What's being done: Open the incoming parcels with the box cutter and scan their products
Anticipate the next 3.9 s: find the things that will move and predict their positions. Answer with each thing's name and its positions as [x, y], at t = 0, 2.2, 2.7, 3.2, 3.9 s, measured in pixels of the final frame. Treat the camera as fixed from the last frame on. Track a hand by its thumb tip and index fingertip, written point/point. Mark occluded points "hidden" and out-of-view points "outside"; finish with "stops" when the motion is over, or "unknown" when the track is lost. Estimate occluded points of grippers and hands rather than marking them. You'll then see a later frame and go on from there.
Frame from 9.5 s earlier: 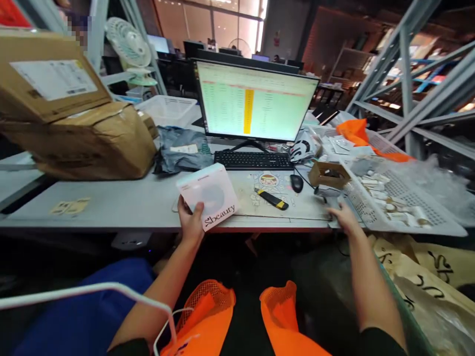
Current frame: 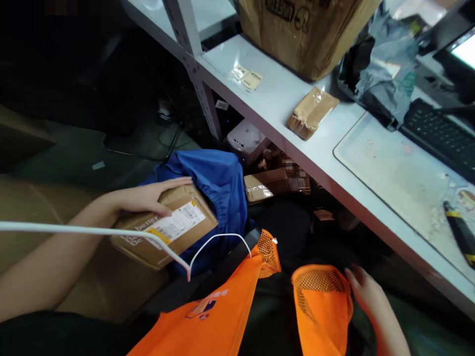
flat cardboard parcel with yellow-white label: [165, 225] [369, 176] stops
cardboard box with white lettering: hidden hidden [181, 209] [188, 184] [220, 57]
right hand: [343, 265]/[342, 264] [342, 261]/[350, 256] [338, 259]/[347, 256] [338, 257]/[345, 251] [337, 258]/[338, 249]

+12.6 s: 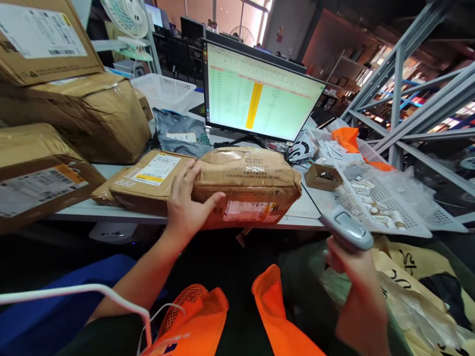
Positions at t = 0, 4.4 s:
grey barcode scanner: [347, 232] [326, 204]
large crumpled brown parcel: [246, 186] [247, 202]
left hand: [222, 191]/[201, 165] [213, 232]/[191, 214]
right hand: [322, 236]/[324, 229] [241, 160]/[244, 151]

